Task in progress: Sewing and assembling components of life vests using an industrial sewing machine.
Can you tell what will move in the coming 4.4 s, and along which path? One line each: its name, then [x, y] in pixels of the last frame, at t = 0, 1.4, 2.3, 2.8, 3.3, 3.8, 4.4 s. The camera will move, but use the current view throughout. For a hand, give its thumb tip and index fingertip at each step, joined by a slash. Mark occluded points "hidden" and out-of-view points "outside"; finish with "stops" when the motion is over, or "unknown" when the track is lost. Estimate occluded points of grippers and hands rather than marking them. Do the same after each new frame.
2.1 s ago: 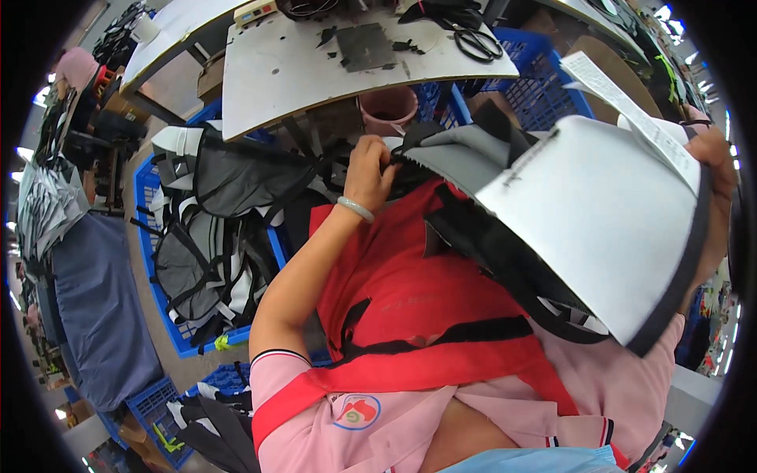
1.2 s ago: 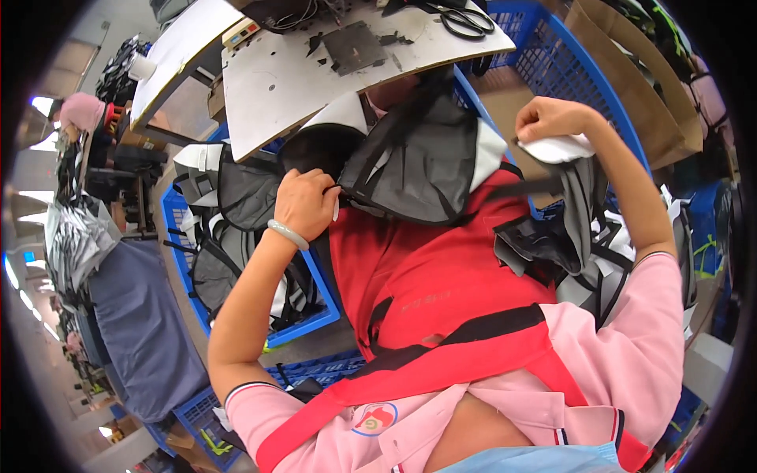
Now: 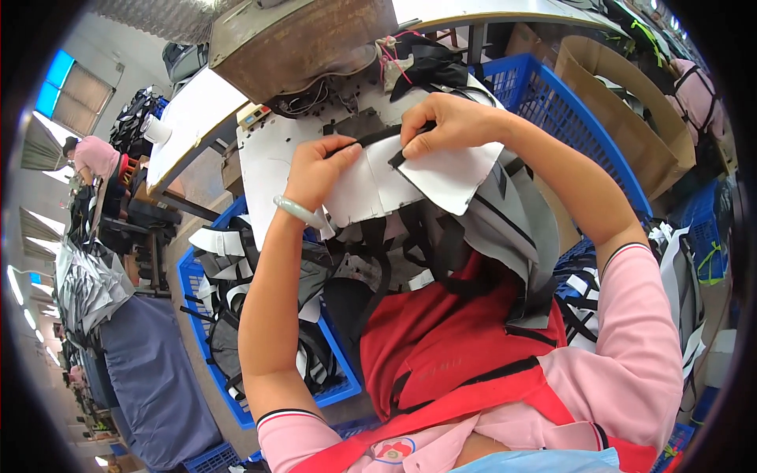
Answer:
grey vest panel with white ends: [491, 213] [483, 202] [702, 276] [687, 280] [696, 271] [653, 263] hidden
grey vest panel with white ends: [364, 201] [345, 195] [352, 208] [363, 220] [375, 232] [433, 286] [436, 304]
left hand: [356, 150]/[356, 149] [319, 130]/[321, 128] [313, 173]/[315, 169] [342, 207]/[340, 207] [362, 233]/[359, 230] [472, 324]/[479, 319] [531, 348]/[536, 340]
right hand: [412, 157]/[412, 152] [419, 103]/[421, 104] unknown

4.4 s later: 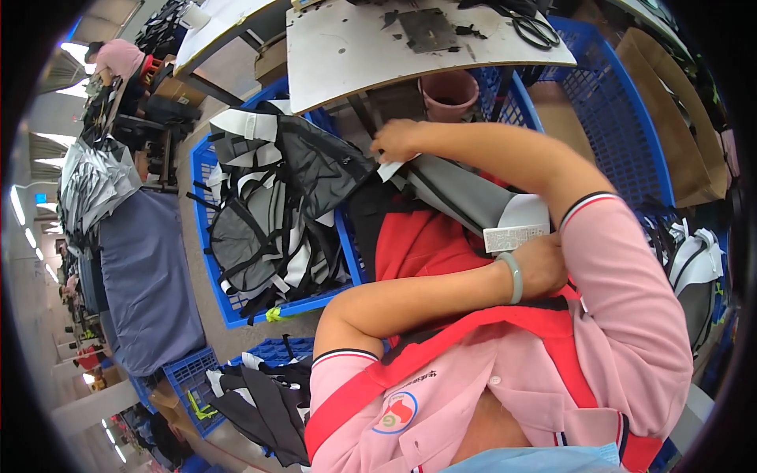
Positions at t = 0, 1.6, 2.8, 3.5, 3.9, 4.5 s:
grey vest panel with white ends: [473, 201] [506, 107] [436, 178] [567, 186] [602, 185] [551, 113]
grey vest panel with white ends: [317, 163] [376, 121] [299, 114] [425, 192] [467, 154] [386, 113]
left hand: [557, 277]/[563, 270] [412, 28]/[420, 23] [424, 129]/[426, 116] [334, 191]/[330, 189] [429, 154]/[404, 175] [433, 43]/[428, 47]
right hand: [380, 167]/[379, 158] [448, 13]/[446, 18] [494, 190]/[489, 180] [529, 150]/[538, 143] [582, 173]/[575, 154] [483, 62]/[478, 53]

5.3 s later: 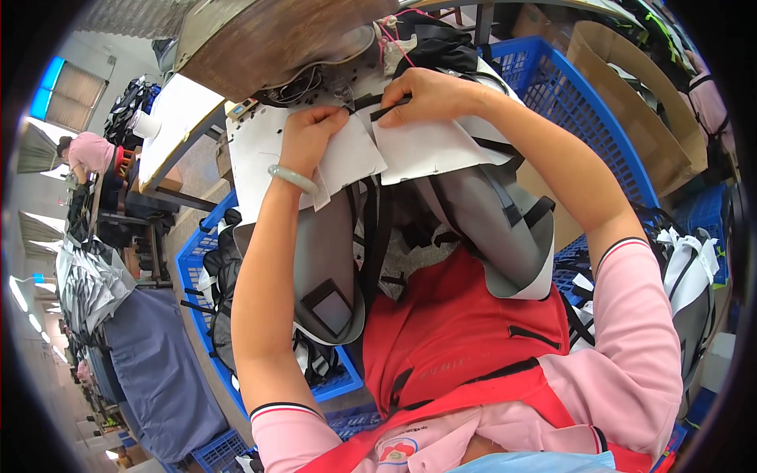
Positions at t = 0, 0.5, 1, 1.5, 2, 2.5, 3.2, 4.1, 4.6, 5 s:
grey vest panel with white ends: [473, 199] [482, 209] [612, 209] [658, 351] [658, 350] [652, 369] [646, 377] [680, 270] stops
grey vest panel with white ends: [331, 236] [333, 273] [394, 286] [384, 285] [377, 285] [379, 279] [379, 278] [385, 351] [400, 330] [409, 304]
grey vest panel with white ends: hidden hidden hidden hidden hidden hidden hidden [282, 310] [285, 277] [295, 302]
left hand: [345, 113]/[347, 114] [283, 166]/[293, 164] [414, 246]/[413, 250] [425, 266]/[421, 265] [422, 268]/[417, 266] [421, 263]/[416, 262] [420, 260]/[416, 260] [484, 357]/[482, 347] [327, 257]/[330, 248] [315, 298]/[311, 291]
right hand: [386, 126]/[394, 118] [462, 125]/[466, 111] unknown

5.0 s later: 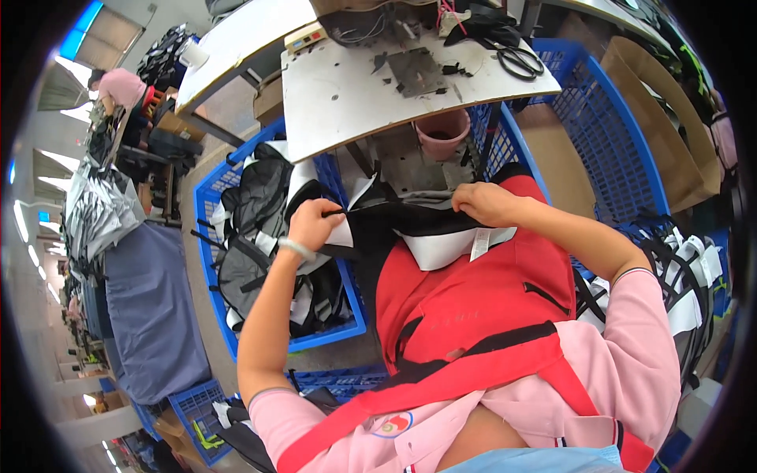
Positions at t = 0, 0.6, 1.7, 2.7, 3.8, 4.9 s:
grey vest panel with white ends: [438, 231] [467, 216] [494, 160] [445, 218] [604, 182] [524, 164]
grey vest panel with white ends: [319, 225] [425, 197] [396, 144] [318, 262] [318, 262] [396, 214]
left hand: [342, 218]/[338, 213] [454, 164]/[453, 156] [410, 58]/[407, 58] [550, 266]/[562, 257] [494, 375]/[501, 363] [433, 123]/[432, 138]
right hand: [462, 208]/[457, 206] [483, 184]/[462, 160] [440, 59]/[444, 62] [536, 206]/[534, 202] unknown

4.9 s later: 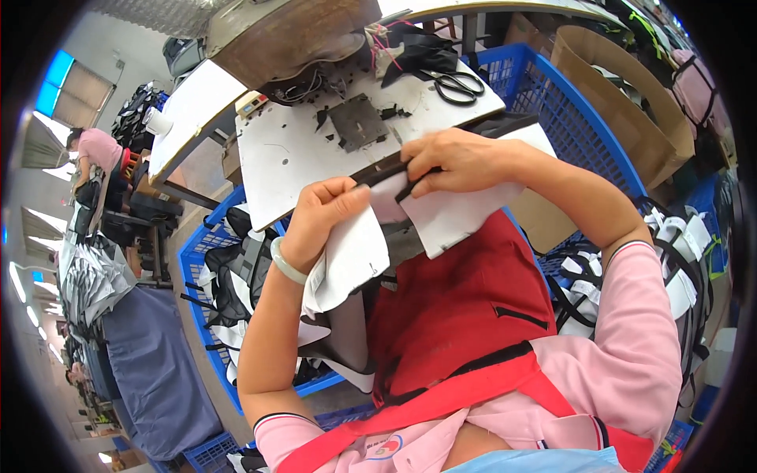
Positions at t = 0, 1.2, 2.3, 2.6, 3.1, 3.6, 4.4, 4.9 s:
grey vest panel with white ends: [473, 195] [447, 147] [510, 195] hidden [641, 344] [634, 335] [634, 335] [603, 328]
grey vest panel with white ends: [343, 278] [335, 212] [410, 291] [396, 283] [403, 277] [395, 280] [438, 300] [438, 300]
left hand: [359, 188]/[363, 201] [341, 117]/[339, 117] [416, 224]/[415, 194] [417, 242]/[418, 225] [425, 248]/[422, 247] [421, 254]/[417, 252] [482, 249]/[488, 237] [574, 352]/[591, 345]
right hand: [424, 192]/[423, 181] [400, 103]/[403, 100] [503, 172]/[515, 155] unknown

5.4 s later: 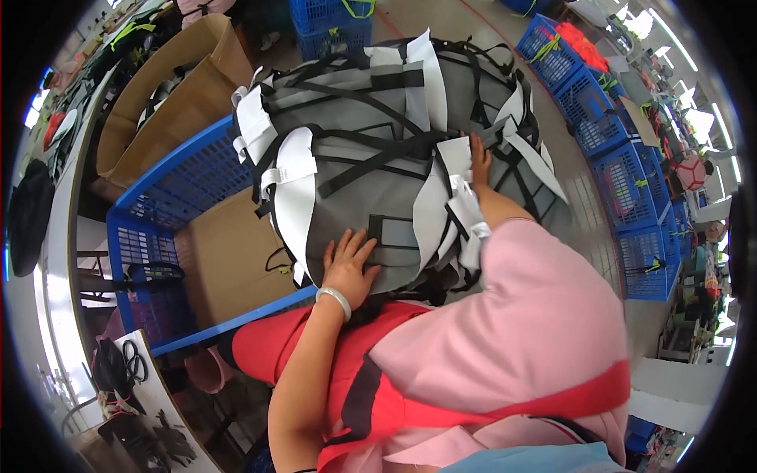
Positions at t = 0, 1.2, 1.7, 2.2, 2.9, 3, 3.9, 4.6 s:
grey vest panel with white ends: [367, 213] [367, 207] [266, 142] stops
grey vest panel with white ends: [298, 429] [298, 429] [298, 429] [343, 458] [276, 421] [272, 430] [187, 445] [173, 434]
grey vest panel with white ends: hidden hidden outside outside outside outside outside [265, 469]
left hand: [375, 267]/[372, 239] [366, 275]/[361, 252] [282, 457]/[274, 452] outside/[339, 472] [308, 465]/[294, 464] [306, 470]/[292, 467] outside/[186, 462] [177, 463]/[174, 452]
right hand: [475, 153]/[468, 133] [442, 92]/[445, 79] [245, 67]/[237, 66] outside [292, 444]/[289, 440] [287, 450]/[284, 446] [173, 452]/[173, 440] [160, 444]/[156, 432]

